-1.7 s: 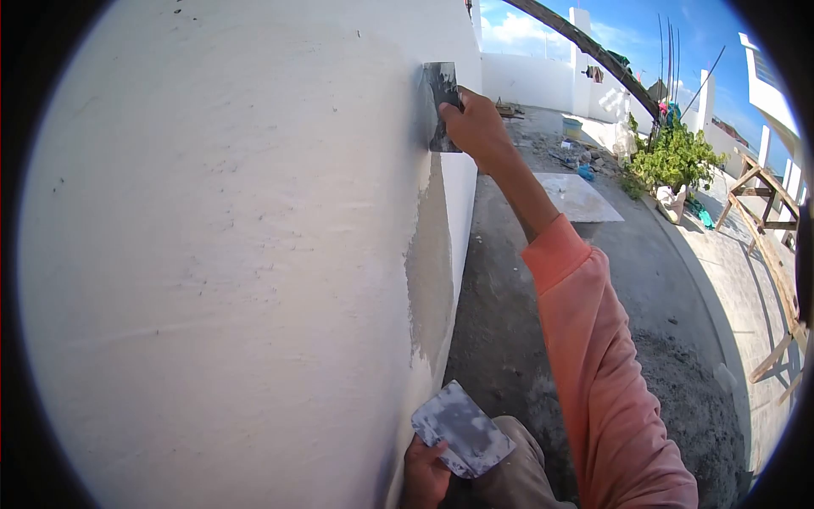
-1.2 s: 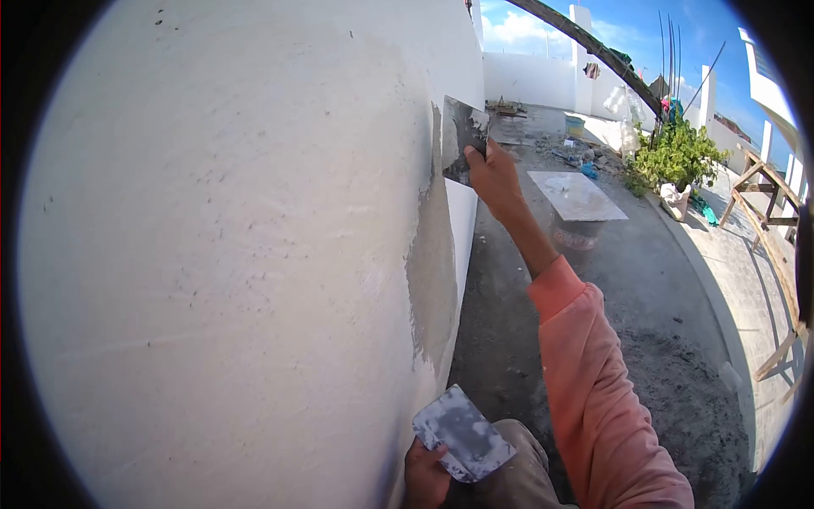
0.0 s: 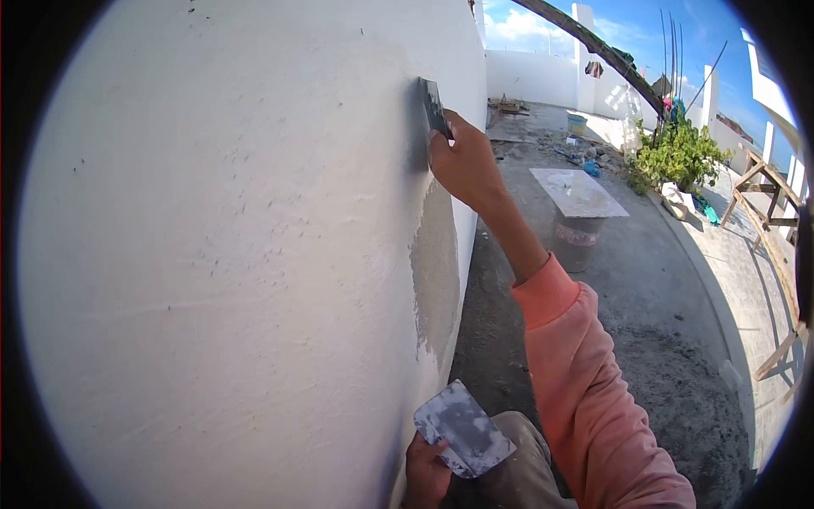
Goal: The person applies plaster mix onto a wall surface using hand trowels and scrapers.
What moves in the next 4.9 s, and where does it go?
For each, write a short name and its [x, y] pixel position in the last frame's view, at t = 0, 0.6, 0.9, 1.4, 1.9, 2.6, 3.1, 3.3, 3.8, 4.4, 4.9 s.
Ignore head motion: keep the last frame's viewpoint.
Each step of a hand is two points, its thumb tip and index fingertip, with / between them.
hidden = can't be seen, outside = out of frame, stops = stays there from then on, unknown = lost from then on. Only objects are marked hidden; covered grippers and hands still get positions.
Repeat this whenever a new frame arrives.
dark metal plaster scraper: [432, 115] [465, 174] [431, 90] [378, 332] [494, 395] [543, 366] [543, 370] [528, 372] [500, 299] [442, 130] [458, 151]
wide silver plaster scraper: [463, 429] [463, 431] [462, 433] [461, 436] [483, 425] [480, 396] [487, 360] [494, 357] [473, 381] [478, 339] [515, 258]
left hand: [447, 444]/[443, 412] [446, 444]/[442, 414] [444, 446]/[440, 415] [442, 444]/[443, 414] [442, 386]/[461, 368] [456, 381]/[461, 364] [475, 382]/[464, 360] [491, 383]/[479, 359] [459, 388]/[456, 368] [448, 334]/[459, 338] [471, 233]/[479, 259]
right hand: [441, 140]/[435, 127] [479, 224]/[472, 184] [440, 110]/[435, 93] [418, 340]/[382, 321] [506, 416]/[490, 389] [560, 376]/[539, 366] [548, 386]/[546, 395] [533, 384]/[531, 392] [515, 289]/[501, 290] [455, 163]/[448, 128] [460, 147]/[455, 156]

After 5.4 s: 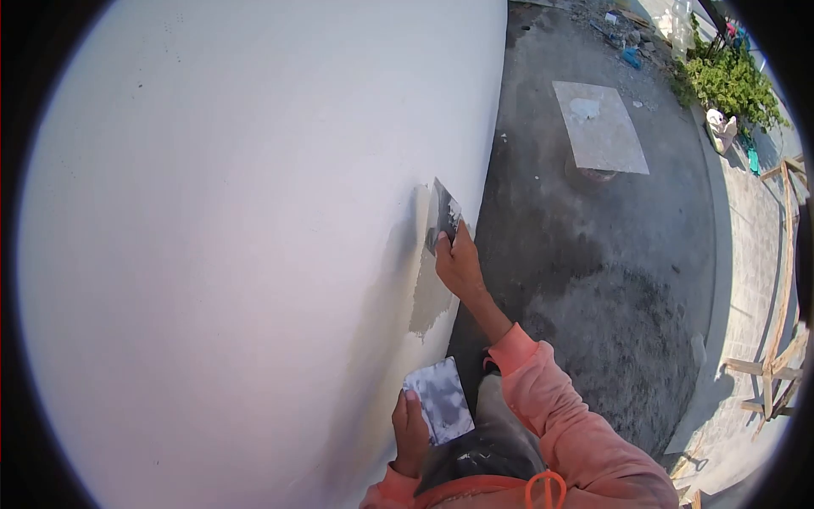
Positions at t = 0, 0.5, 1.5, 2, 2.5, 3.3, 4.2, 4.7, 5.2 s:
dark metal plaster scraper: [444, 216] [458, 205] [549, 239] [620, 107] [645, 103] [611, 111] [609, 98] [612, 104] [606, 93]
wide silver plaster scraper: [439, 401] [439, 402] [481, 291] [578, 108] [590, 65] [628, 118] [627, 115] [634, 104] [635, 102]
left hand: [410, 392]/[423, 391] [407, 396]/[419, 390] [448, 264]/[475, 248] [559, 84]/[568, 89] [568, 50]/[572, 54] [615, 116]/[613, 119] [618, 117]/[614, 119] [627, 105]/[622, 108] [628, 104]/[624, 106]
right hand: [441, 238]/[442, 228] [456, 217]/[457, 217] [557, 279]/[536, 216] [649, 130]/[622, 102] [655, 108]/[653, 111] [616, 117]/[607, 111] [616, 103]/[606, 97] [619, 106]/[610, 105] [612, 95]/[605, 95]

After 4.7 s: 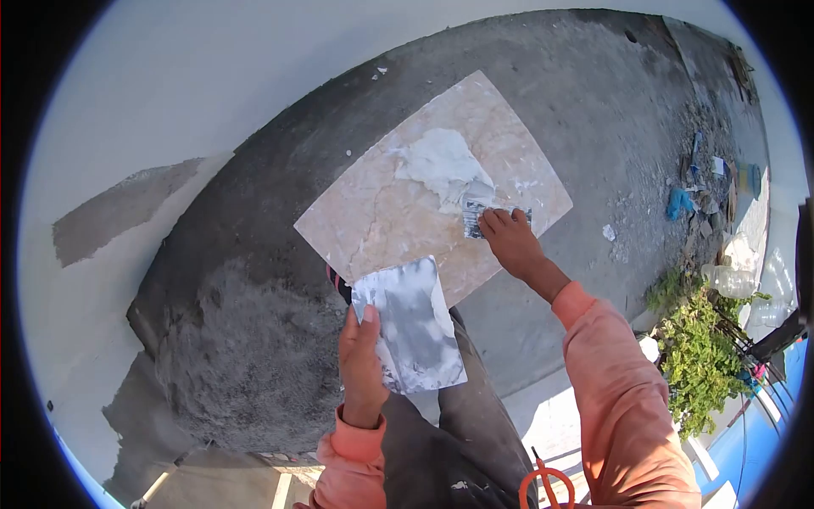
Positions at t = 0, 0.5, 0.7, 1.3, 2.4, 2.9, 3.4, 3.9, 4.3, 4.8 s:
dark metal plaster scraper: [493, 220] [507, 197] [510, 209] [505, 202] [504, 198] [489, 212] [499, 184] [508, 192] [500, 189] [483, 205]
wide silver plaster scraper: [408, 324] [417, 328] [413, 331] [422, 333] [416, 333] [408, 333] [412, 337] [395, 258] [404, 276] [415, 310]
left hand: [370, 310]/[379, 289] [379, 313]/[391, 294] [377, 317]/[388, 296] [381, 319]/[391, 297] [379, 319]/[392, 296] [372, 318]/[385, 296] [374, 320]/[390, 298] [356, 226]/[374, 210] [370, 247]/[388, 234] [381, 286]/[398, 275]
right hand: [495, 238]/[484, 216] [512, 213]/[500, 196] [517, 221]/[500, 206] [508, 218]/[496, 204] [505, 217]/[498, 202] [494, 228]/[480, 210] [502, 201]/[491, 183] [511, 207]/[501, 195] [505, 206]/[497, 193] [486, 221]/[481, 209]

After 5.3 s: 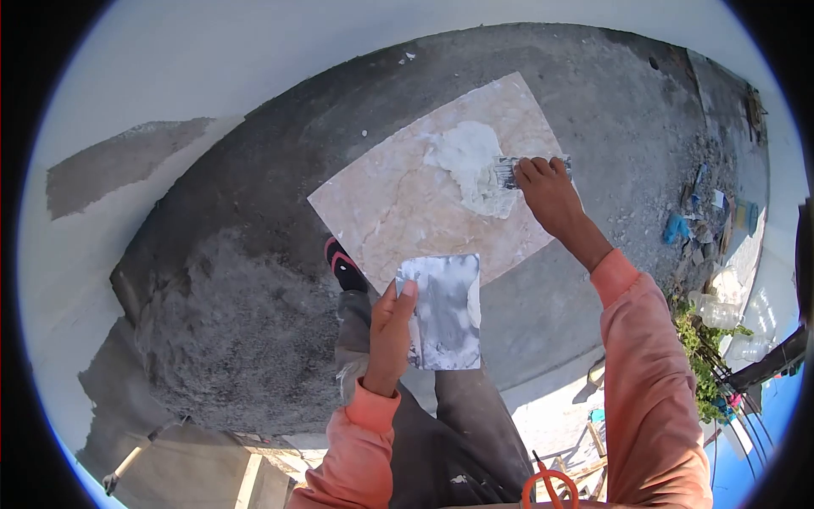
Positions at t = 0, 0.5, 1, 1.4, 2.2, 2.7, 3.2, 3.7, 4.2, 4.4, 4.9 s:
dark metal plaster scraper: [532, 172] [528, 180] [522, 170] [510, 194] [527, 163] [516, 179] [510, 168] [521, 163] [517, 170] [519, 153] [506, 174]
wide silver plaster scraper: [440, 312] [447, 321] [454, 318] [453, 321] [442, 323] [452, 330] [453, 330] [451, 335] stops
left hand: [410, 286]/[426, 275] [415, 294]/[431, 280] [424, 292]/[439, 279] [419, 294]/[435, 282] [410, 298]/[429, 286] [413, 302]/[430, 287] [421, 302]/[439, 289] [414, 308]/[432, 293] stops
right hand: [528, 192]/[521, 179] [532, 197]/[519, 182] [523, 185]/[515, 173] [510, 210]/[505, 199] [530, 179]/[519, 168] [518, 194]/[511, 185] [511, 183]/[505, 175] [524, 179]/[515, 172] [521, 185]/[514, 178] [520, 173]/[514, 164] [509, 193]/[497, 180]

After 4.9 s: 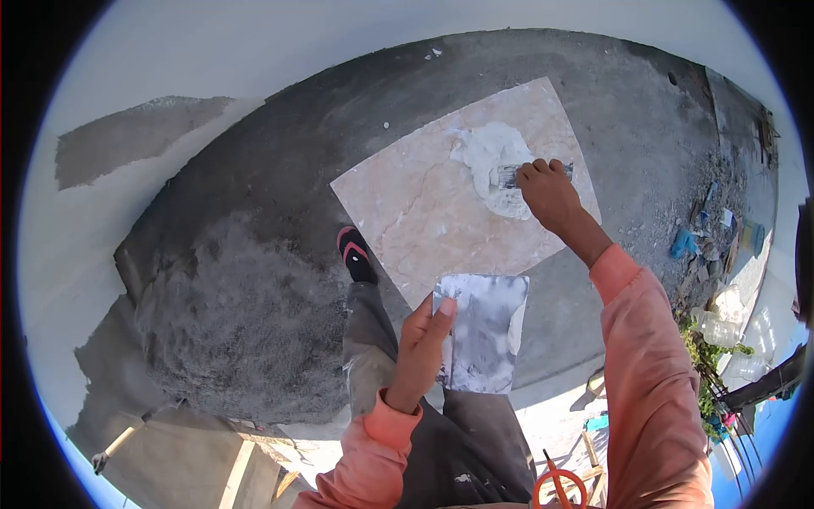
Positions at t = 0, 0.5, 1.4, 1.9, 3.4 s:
dark metal plaster scraper: [533, 174] [524, 183] [523, 164] [537, 144] [510, 204]
wide silver plaster scraper: [481, 332] [473, 327] [479, 319] [486, 317] [443, 305]
left hand: [444, 302]/[460, 289] [438, 299]/[456, 287] [447, 288]/[463, 277] [455, 284]/[472, 272] [409, 278]/[428, 270]
right hand: [535, 193]/[524, 180] [526, 197]/[518, 184] [524, 180]/[515, 165] [544, 165]/[529, 151] [508, 223]/[501, 199]

